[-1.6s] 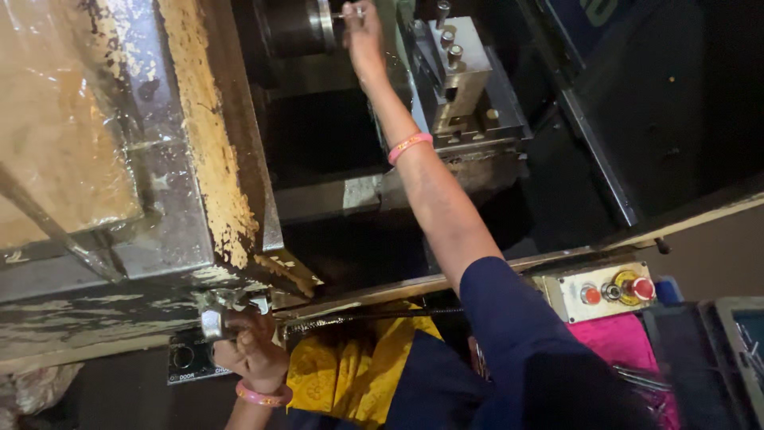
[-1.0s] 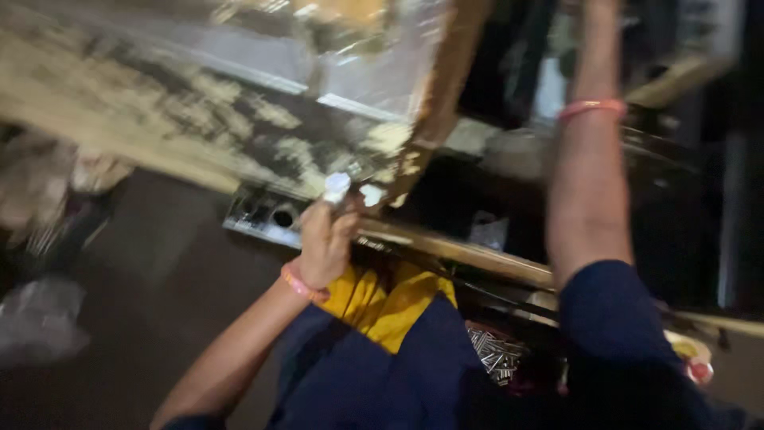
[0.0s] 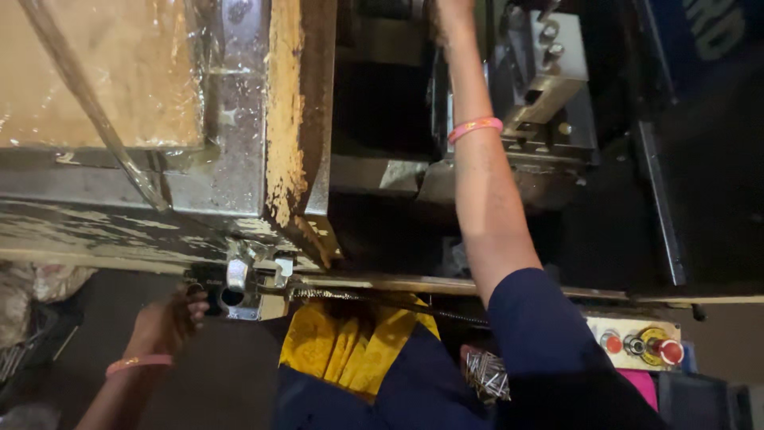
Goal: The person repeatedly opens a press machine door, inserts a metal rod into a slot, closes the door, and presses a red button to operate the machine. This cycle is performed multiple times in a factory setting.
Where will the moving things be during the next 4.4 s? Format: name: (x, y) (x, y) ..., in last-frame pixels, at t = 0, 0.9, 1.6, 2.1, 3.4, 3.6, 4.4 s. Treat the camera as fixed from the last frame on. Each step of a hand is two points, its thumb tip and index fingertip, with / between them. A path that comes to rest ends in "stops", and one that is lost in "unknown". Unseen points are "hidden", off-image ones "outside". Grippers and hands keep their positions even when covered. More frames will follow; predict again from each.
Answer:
sliding machine door with peeling cream paint: (137, 137) (137, 137) (273, 225) (345, 266) (447, 192) (438, 171) (437, 130)
small steel rod: hidden (451, 14) (737, 314) hidden hidden hidden hidden
left hand: (180, 291)/(197, 294) (228, 273)/(211, 253) (237, 256)/(233, 255) (362, 298)/(336, 250) (369, 198)/(342, 145) (269, 153)/(197, 96) (267, 152)/(169, 87)
right hand: outside (436, 3)/(438, 22) (734, 335)/(729, 309) outside (601, 277)/(723, 236) (579, 193)/(734, 144) (610, 211)/outside

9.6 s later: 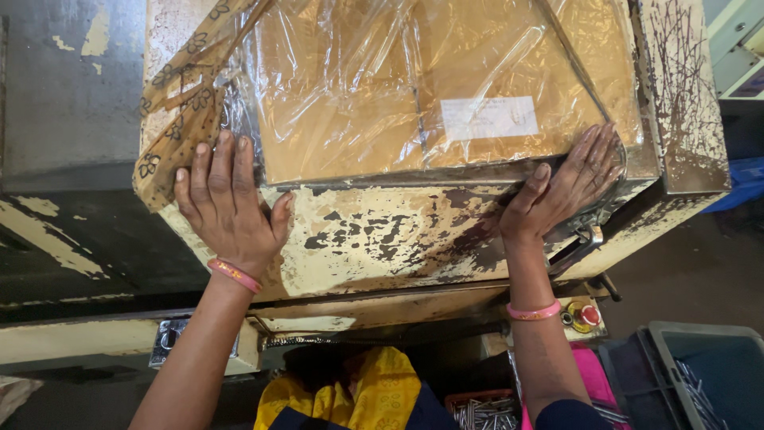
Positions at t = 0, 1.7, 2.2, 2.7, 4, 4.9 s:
sliding machine door with peeling cream paint: (398, 158) (398, 158) (398, 158) hidden (221, 195) (238, 143)
small steel rod: hidden hidden hidden (585, 374) (405, 108) (378, 97)

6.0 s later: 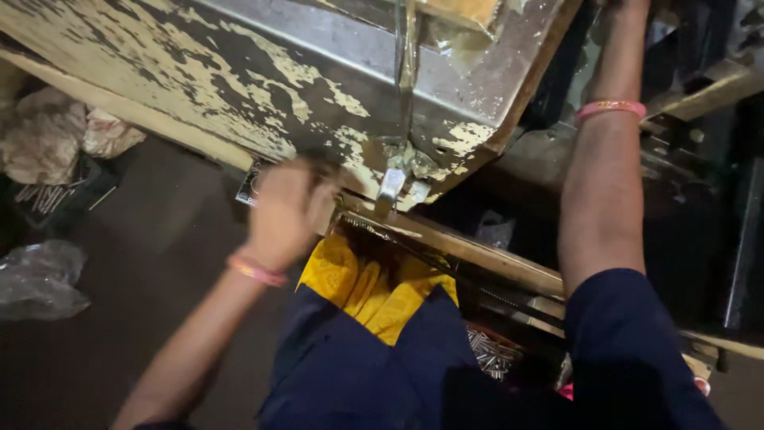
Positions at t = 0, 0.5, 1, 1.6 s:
left hand: (330, 194)/(309, 189) (208, 242)/(208, 233) (209, 209)/(223, 224) (230, 220)/(220, 204)

